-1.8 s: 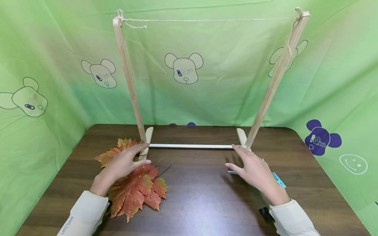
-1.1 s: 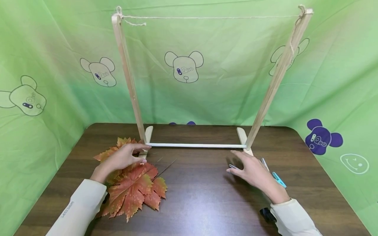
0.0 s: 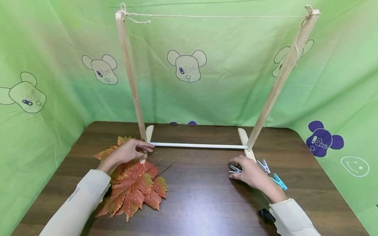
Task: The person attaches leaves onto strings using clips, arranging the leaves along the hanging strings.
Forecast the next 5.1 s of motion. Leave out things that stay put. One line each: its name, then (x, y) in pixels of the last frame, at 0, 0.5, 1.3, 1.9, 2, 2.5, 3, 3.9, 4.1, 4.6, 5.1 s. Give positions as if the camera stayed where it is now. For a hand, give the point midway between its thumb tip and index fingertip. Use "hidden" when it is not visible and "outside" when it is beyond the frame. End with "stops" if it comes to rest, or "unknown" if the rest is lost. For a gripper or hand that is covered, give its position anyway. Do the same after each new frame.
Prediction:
orange-yellow maple leaf: (118, 149) (118, 149) (117, 149) (118, 155) (117, 158) (115, 160) (109, 158) (116, 162) (123, 160) (140, 155) (157, 146)
pale blue-gray clothespin: (235, 169) (235, 169) (234, 169) (233, 167) (233, 167) (234, 164) (232, 161) (232, 157) (232, 155) (232, 140) (227, 119)
left hand: (160, 152) (160, 152) (160, 154) (158, 154) (157, 153) (155, 150) (154, 149) (162, 141) (166, 140) (178, 130) (186, 115)
right hand: (239, 171) (240, 171) (242, 172) (240, 169) (239, 168) (240, 165) (238, 161) (237, 158) (237, 155) (236, 140) (234, 120)

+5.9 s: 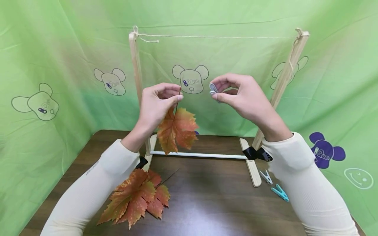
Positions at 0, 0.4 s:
orange-yellow maple leaf: (176, 128) (178, 116)
pale blue-gray clothespin: (214, 90) (205, 70)
left hand: (192, 93) (190, 80)
right hand: (221, 90) (212, 68)

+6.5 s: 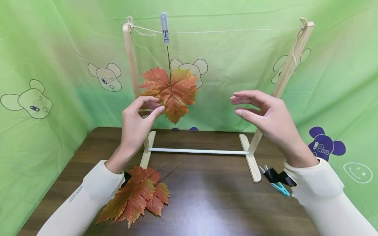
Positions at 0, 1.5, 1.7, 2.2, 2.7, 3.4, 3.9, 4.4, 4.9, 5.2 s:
left hand: (171, 104) (166, 145) (166, 149) (165, 157) (166, 160) (167, 165) (170, 166) (172, 167) stops
right hand: (244, 104) (268, 145) (269, 148) (271, 154) (272, 156) (272, 159) (273, 162) (272, 163) stops

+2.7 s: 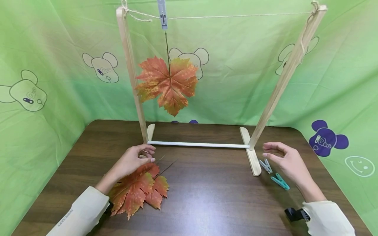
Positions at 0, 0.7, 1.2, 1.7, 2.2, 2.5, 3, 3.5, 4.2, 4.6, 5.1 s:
red-orange maple leaf: (135, 184) (135, 184) (135, 184) (135, 184) (138, 184) (138, 184) (138, 184) (138, 183) (138, 179) (140, 174) (142, 170)
pale blue-gray clothespin: (266, 166) (266, 166) (266, 166) (265, 166) (266, 165) (265, 165) (267, 164) (267, 164) (268, 160) (268, 156) (266, 152)
left hand: (165, 154) (166, 159) (169, 160) (171, 161) (172, 161) (172, 162) (171, 163) (170, 162) (171, 156) (172, 152) (177, 146)
right hand: (273, 150) (273, 153) (274, 156) (273, 157) (273, 158) (273, 160) (273, 161) (274, 161) (275, 157) (276, 153) (275, 148)

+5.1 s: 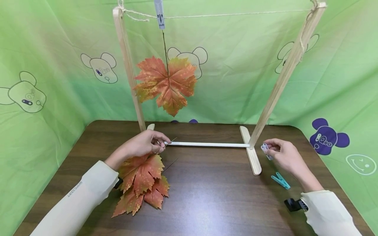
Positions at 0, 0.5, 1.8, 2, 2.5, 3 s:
red-orange maple leaf: (142, 170) (147, 168) (176, 154) (181, 151) (194, 138) (201, 126)
pale blue-gray clothespin: (266, 151) (263, 146) (249, 117) (248, 111) (246, 96) (241, 82)
left hand: (176, 146) (183, 145) (205, 123) (208, 118) (215, 101) (220, 87)
right hand: (275, 147) (270, 142) (258, 114) (257, 108) (255, 93) (250, 79)

